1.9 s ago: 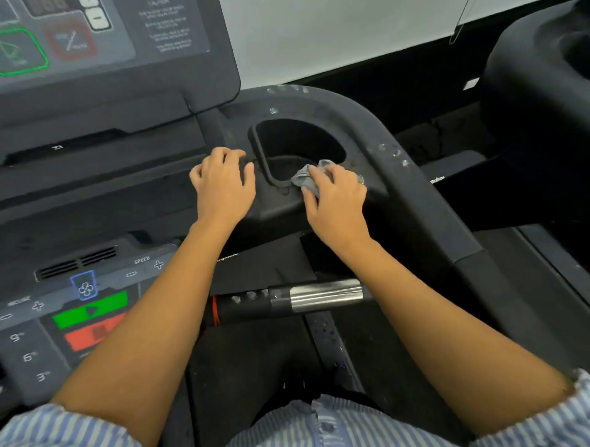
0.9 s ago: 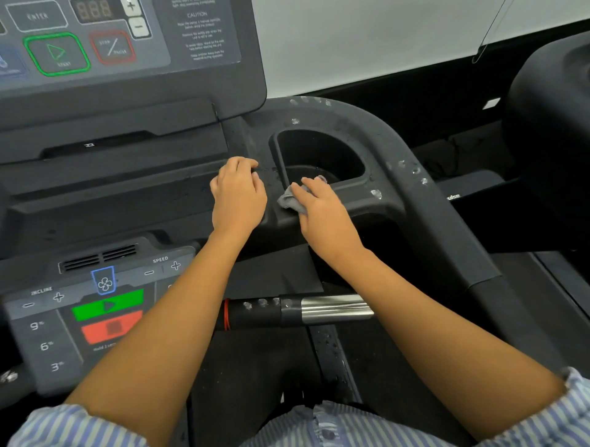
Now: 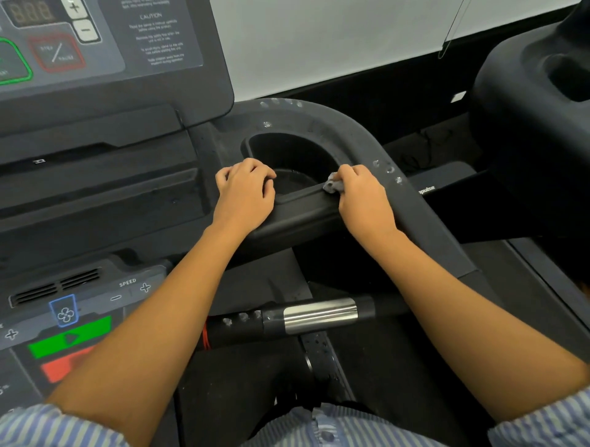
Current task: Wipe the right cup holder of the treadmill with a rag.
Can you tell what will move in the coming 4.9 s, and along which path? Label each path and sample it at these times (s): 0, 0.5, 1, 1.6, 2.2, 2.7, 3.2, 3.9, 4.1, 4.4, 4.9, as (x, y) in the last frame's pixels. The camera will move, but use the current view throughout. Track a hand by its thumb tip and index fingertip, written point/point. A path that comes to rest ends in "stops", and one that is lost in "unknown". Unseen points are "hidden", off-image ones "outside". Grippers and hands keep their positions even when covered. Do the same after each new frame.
grey rag: (336, 184) (330, 186) (371, 165) (377, 165) (357, 158) (355, 167) (335, 143) (365, 138) (347, 122) (363, 136) (356, 134)
left hand: (268, 175)/(273, 172) (267, 178)/(272, 175) (267, 179)/(272, 176) (267, 181)/(272, 178) (268, 181)/(272, 176) (270, 183)/(275, 173) (351, 140)/(333, 112) (372, 148)/(376, 125) (354, 130)/(348, 107) (365, 145)/(367, 121) (363, 145)/(363, 122)
right hand: (342, 185)/(337, 174) (345, 207)/(342, 190) (373, 172)/(374, 149) (375, 172)/(383, 150) (360, 173)/(360, 149) (361, 172)/(356, 151) (369, 117)/(308, 126) (412, 112)/(382, 120) (419, 115)/(389, 124) (415, 115)/(387, 123) (406, 113)/(380, 122)

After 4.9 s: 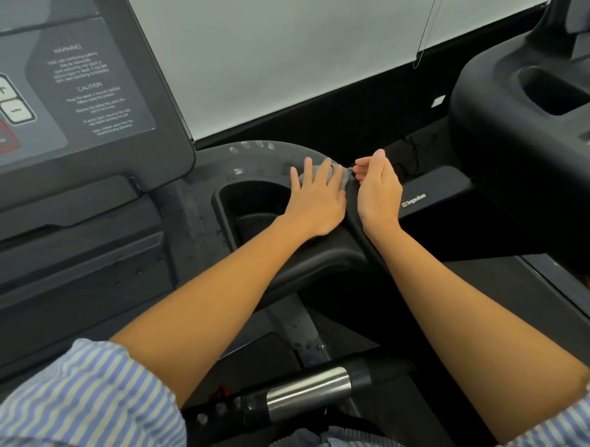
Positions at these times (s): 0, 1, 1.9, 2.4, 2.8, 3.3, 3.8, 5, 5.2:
grey rag: (332, 175) (304, 168) (244, 149) (230, 148) (243, 143) (208, 164) (191, 194) (292, 181) (267, 173)
left hand: (340, 188)/(338, 162) (306, 157)/(293, 138) (206, 213)/(193, 191) (204, 211)/(190, 192) (204, 212)/(190, 193) (201, 213)/(191, 197) (150, 237)/(152, 226) (187, 228)/(192, 219) (190, 234)/(194, 223)
right hand: (381, 153)/(355, 162) (313, 161)/(305, 152) (239, 157)/(243, 131) (230, 155)/(226, 134) (244, 150)/(244, 128) (207, 170)/(199, 148) (197, 215)/(187, 192) (288, 176)/(290, 177) (268, 174)/(264, 168)

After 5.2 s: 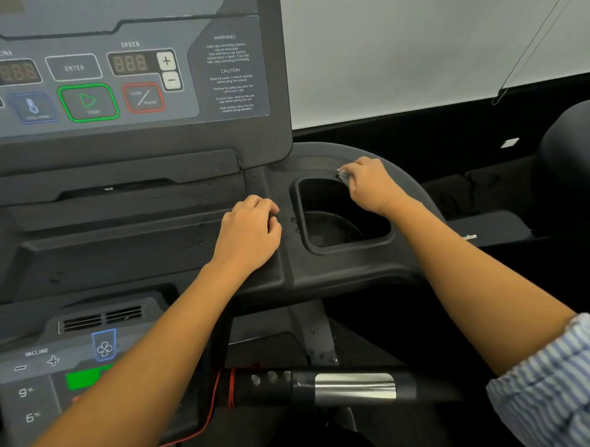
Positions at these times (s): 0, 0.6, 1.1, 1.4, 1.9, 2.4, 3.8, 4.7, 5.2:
grey rag: (345, 176) (323, 200) (280, 216) (279, 208) (272, 229) (269, 198) (276, 227) (353, 224) (362, 230)
left hand: (273, 214)/(276, 205) (248, 203)/(258, 192) (235, 213)/(244, 201) (239, 211)/(247, 199) (229, 210)/(237, 197) (230, 214)/(235, 200) (277, 235)/(271, 209) (342, 212)/(339, 199) (359, 236)/(363, 233)
right hand: (347, 177)/(342, 171) (327, 193)/(318, 178) (268, 230)/(267, 200) (269, 222)/(266, 198) (263, 246)/(251, 224) (260, 209)/(255, 188) (381, 187)/(385, 176) (386, 186)/(387, 176) (387, 184)/(388, 174)

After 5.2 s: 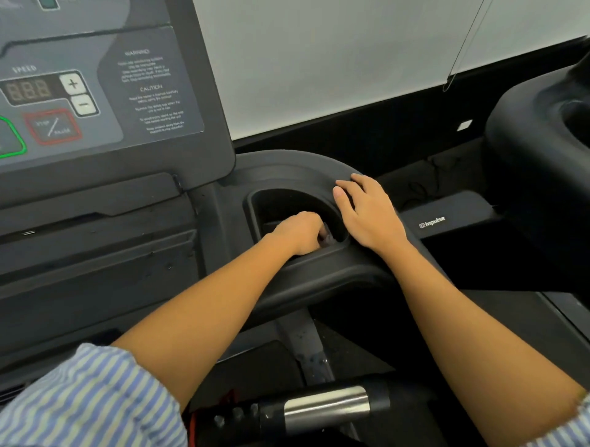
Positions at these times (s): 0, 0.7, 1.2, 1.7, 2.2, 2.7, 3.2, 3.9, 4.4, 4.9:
grey rag: (324, 236) (309, 240) (300, 244) (302, 241) (304, 238) (325, 238) (311, 240) (291, 244) (301, 249) (270, 207)
left hand: (320, 243)/(325, 238) (303, 236)/(314, 233) (289, 248)/(300, 242) (277, 233)/(284, 227) (292, 238)/(297, 224) (319, 242)/(320, 242) (273, 226)/(280, 226) (280, 229)/(285, 227) (290, 258)/(292, 258) (271, 208)/(279, 203)
right hand: (339, 188)/(341, 177) (337, 191)/(339, 179) (337, 192)/(339, 180) (339, 192)/(338, 183) (338, 192)/(338, 187) (336, 193)/(337, 191) (339, 194)/(338, 191) (337, 196)/(336, 192) (337, 197)/(337, 194) (334, 191)/(325, 186)

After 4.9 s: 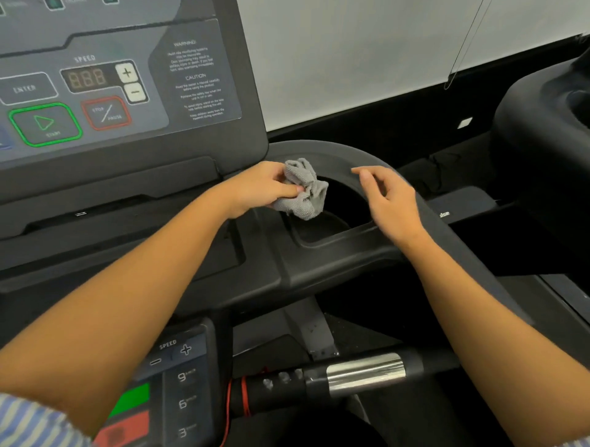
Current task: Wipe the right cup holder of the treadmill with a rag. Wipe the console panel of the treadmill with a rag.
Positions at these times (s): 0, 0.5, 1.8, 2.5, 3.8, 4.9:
grey rag: (302, 189) (296, 266) (291, 383) (349, 321) (320, 295) (190, 261)
left hand: (304, 189)/(310, 185) (289, 257)/(302, 254) (215, 342)/(204, 311) (203, 337)/(200, 307) (172, 332)/(180, 309) (141, 295)/(146, 304)
right hand: (363, 173)/(353, 169) (292, 271)/(287, 235) (294, 387)/(294, 363) (352, 305)/(335, 313) (323, 288)/(324, 265) (191, 260)/(191, 246)

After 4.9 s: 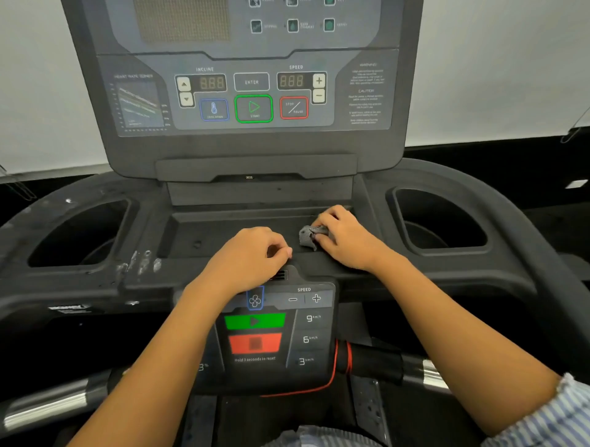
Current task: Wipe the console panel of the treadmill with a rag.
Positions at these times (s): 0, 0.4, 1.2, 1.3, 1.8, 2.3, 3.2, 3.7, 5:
grey rag: (313, 236) (306, 226) (333, 219) (322, 223) (336, 233) (297, 233) (305, 198) (311, 199) (366, 185)
left hand: (290, 247)/(287, 256) (305, 235)/(300, 202) (335, 232)/(342, 220) (320, 234)/(329, 225) (337, 245)/(340, 237) (300, 249)/(303, 241) (298, 210)/(306, 205) (304, 213)/(309, 203) (303, 214)/(309, 198)
right hand: (316, 235)/(315, 224) (307, 222)/(310, 209) (362, 192)/(357, 197) (359, 194)/(355, 197) (358, 194)/(353, 203) (354, 196)/(350, 204) (360, 192)/(356, 206) (356, 193)/(352, 204) (359, 197)/(356, 183)

